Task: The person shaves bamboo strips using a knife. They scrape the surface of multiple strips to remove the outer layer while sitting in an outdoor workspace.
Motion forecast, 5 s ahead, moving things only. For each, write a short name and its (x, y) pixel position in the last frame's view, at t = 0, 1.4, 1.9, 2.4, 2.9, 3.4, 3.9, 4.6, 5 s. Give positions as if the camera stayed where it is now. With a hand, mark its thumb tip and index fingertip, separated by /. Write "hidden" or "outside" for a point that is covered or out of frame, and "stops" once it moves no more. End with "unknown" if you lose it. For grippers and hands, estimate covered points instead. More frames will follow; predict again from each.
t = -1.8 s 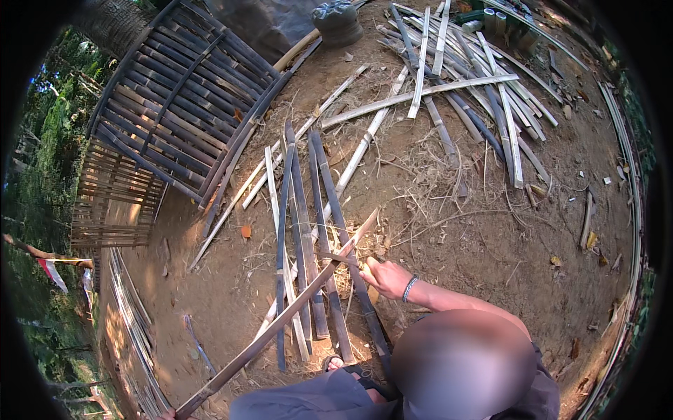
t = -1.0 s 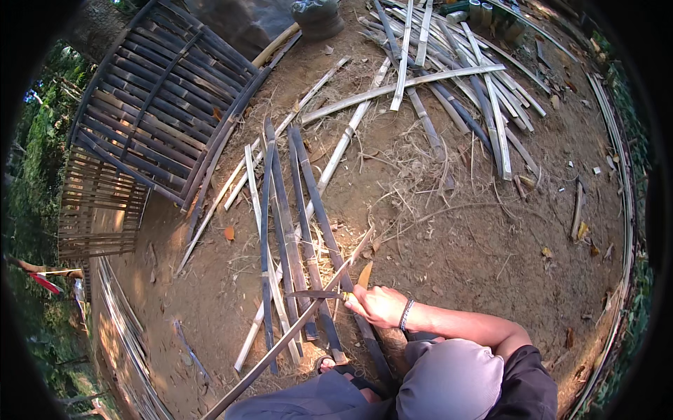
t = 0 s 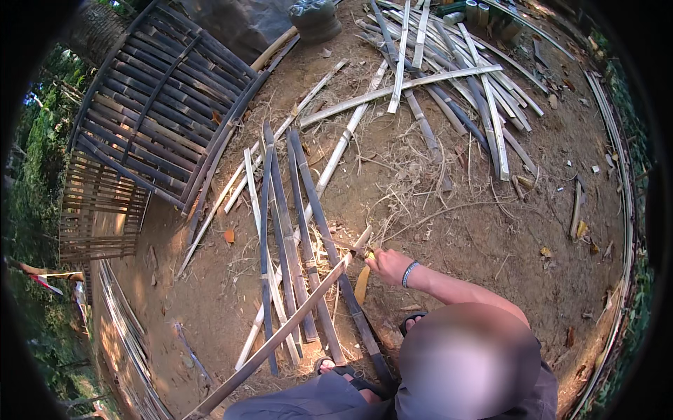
bamboo strip: (291, 323) (298, 331) (303, 333) (306, 330) (304, 327) stops
knife with yellow handle: (360, 251) (402, 228) (350, 287) (380, 247) (368, 261) (374, 255) (385, 240) (376, 253) (366, 263)
right hand: (372, 256)/(384, 256) (406, 245)/(409, 259) (367, 291)/(375, 285) (380, 262)/(389, 262) (379, 261)/(389, 263) (380, 259)/(390, 262) (385, 248)/(395, 251) (379, 257)/(390, 259) (374, 261)/(385, 263)

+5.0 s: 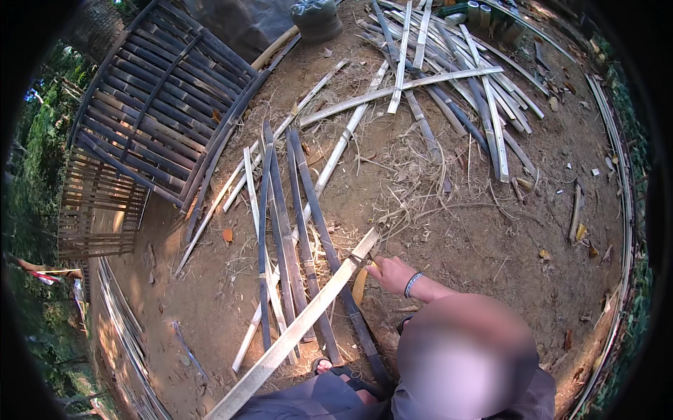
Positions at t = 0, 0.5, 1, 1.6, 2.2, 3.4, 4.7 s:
bamboo strip: (302, 323) (301, 323) (292, 323) (290, 321) (290, 315) (298, 326) (296, 327)
knife with yellow handle: (365, 262) (384, 244) (371, 263) (364, 265) (355, 276) (377, 270) (382, 258)
left hand: outside outside outside outside outside/(150, 415) outside outside
right hand: (373, 261)/(384, 263) (383, 251)/(393, 255) (374, 270)/(384, 272) (368, 272)/(380, 273) (360, 284)/(373, 280) (383, 280)/(391, 276) (389, 266)/(399, 261)

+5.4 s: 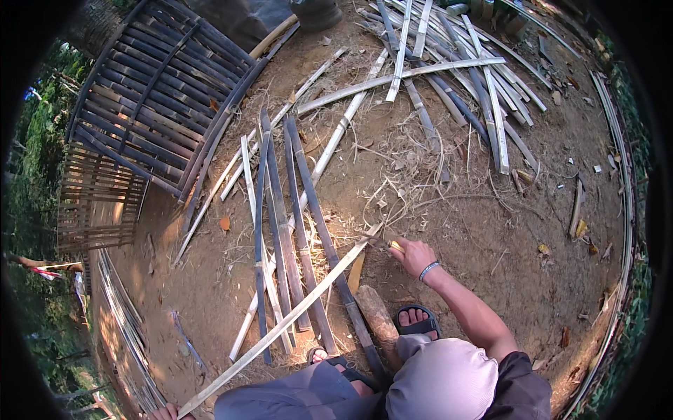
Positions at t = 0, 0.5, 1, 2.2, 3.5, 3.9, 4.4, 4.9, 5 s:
knife with yellow handle: (386, 243) (367, 265) (374, 254) (370, 255) (385, 243) (382, 247) (372, 247) (370, 258) (385, 238)
left hand: outside/(149, 417) outside/(147, 414) outside/(148, 416) outside/(142, 406) outside outside outside outside outside
right hand: (386, 254)/(397, 254) (382, 267)/(393, 263) (388, 259)/(399, 256) (386, 264)/(395, 261) (396, 253)/(407, 250) (385, 256)/(397, 257) (376, 256)/(387, 254) (375, 268)/(385, 265) (389, 245)/(399, 245)

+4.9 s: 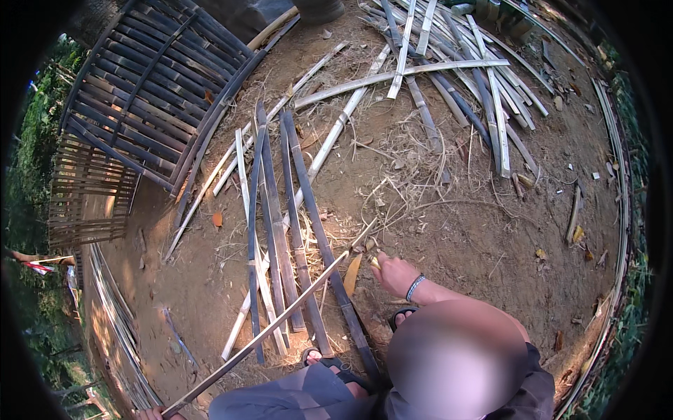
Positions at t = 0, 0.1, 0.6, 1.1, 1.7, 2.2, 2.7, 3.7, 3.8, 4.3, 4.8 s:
bamboo strip: (281, 318) (282, 316) (277, 323) (270, 335) (260, 370) (179, 398) (207, 383) (129, 377) (131, 383) (126, 367) (103, 335)
knife with yellow handle: (370, 257) (387, 237) (349, 279) (372, 263) (357, 298) (375, 211) (323, 284) (241, 198) (239, 197) (258, 175) (310, 175)
right hand: (375, 268)/(385, 265) (391, 244)/(400, 245) (362, 285)/(374, 281) (374, 274)/(386, 271) (366, 315)/(377, 305) (394, 251)/(402, 235) (361, 306)/(369, 294) (271, 229)/(292, 208) (268, 236)/(292, 218) (276, 209)/(303, 191) (325, 210)/(332, 207)

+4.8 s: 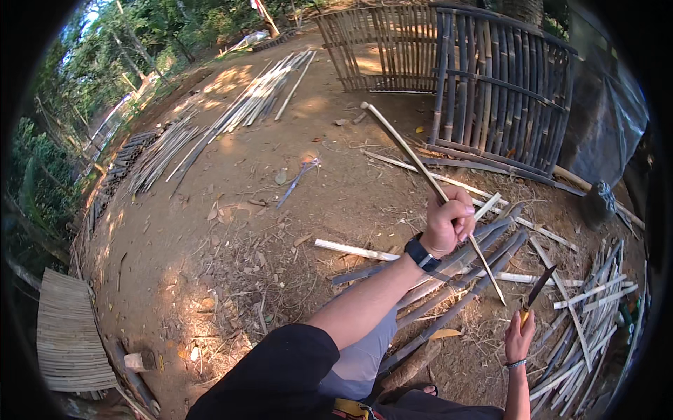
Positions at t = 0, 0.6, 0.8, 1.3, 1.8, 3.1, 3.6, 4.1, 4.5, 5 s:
bamboo strip: (446, 199) (465, 191) (445, 186) (381, 147) (56, 69) (124, 323) (86, 313) hidden hidden hidden
knife with yellow handle: (532, 297) hidden hidden hidden outside hidden (77, 299) (70, 385) hidden hidden
wooden block: (140, 361) (140, 361) (140, 361) (140, 361) (140, 361) (140, 361) (142, 367) (119, 364) (70, 324) (85, 295)
left hand: (466, 204)/(454, 221) (482, 194)/(475, 197) (462, 201)/(458, 184) (473, 217)/(458, 237) unknown
right hand: (518, 312)/(518, 314) (507, 300)/(505, 305) (486, 294)/(489, 293) (482, 282)/(518, 252) (143, 86)/(210, 27) (91, 293)/(95, 282) (84, 307)/(87, 302) (76, 386)/(77, 393) unknown

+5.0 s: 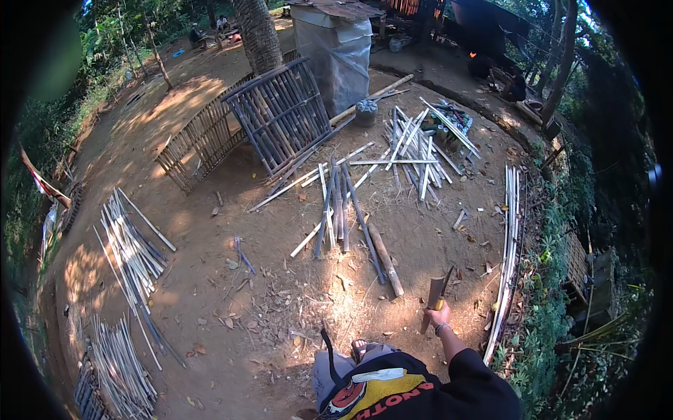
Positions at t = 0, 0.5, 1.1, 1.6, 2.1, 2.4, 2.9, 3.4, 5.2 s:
bamboo strip: (431, 302) (428, 289) (394, 218) (402, 171) (367, 155) (353, 148) (357, 150) (351, 156) (335, 158)
knife with yellow handle: (444, 289) (444, 273) (406, 201) (420, 159) (369, 159) (365, 144) (367, 143) (352, 152) (366, 156)
wooden block: (280, 414) (259, 363) (249, 278) (301, 242) (341, 284) hidden hidden hidden (342, 188)
left hand: (302, 389)/(287, 398) (273, 365)/(250, 371) (258, 291)/(231, 272) (298, 253)/(300, 226) (337, 288)/(346, 271) (333, 279)/(343, 271) (334, 245)/(338, 238) (353, 131)/(348, 129) (335, 132)/(335, 133)
right hand: (425, 308)/(436, 303) (416, 290)/(425, 287) (386, 219)/(395, 216) (398, 169)/(406, 169) (366, 155)/(370, 154) (350, 149)/(355, 148) (354, 152)/(357, 150) (347, 156)/(353, 154) (363, 157)/(359, 159)

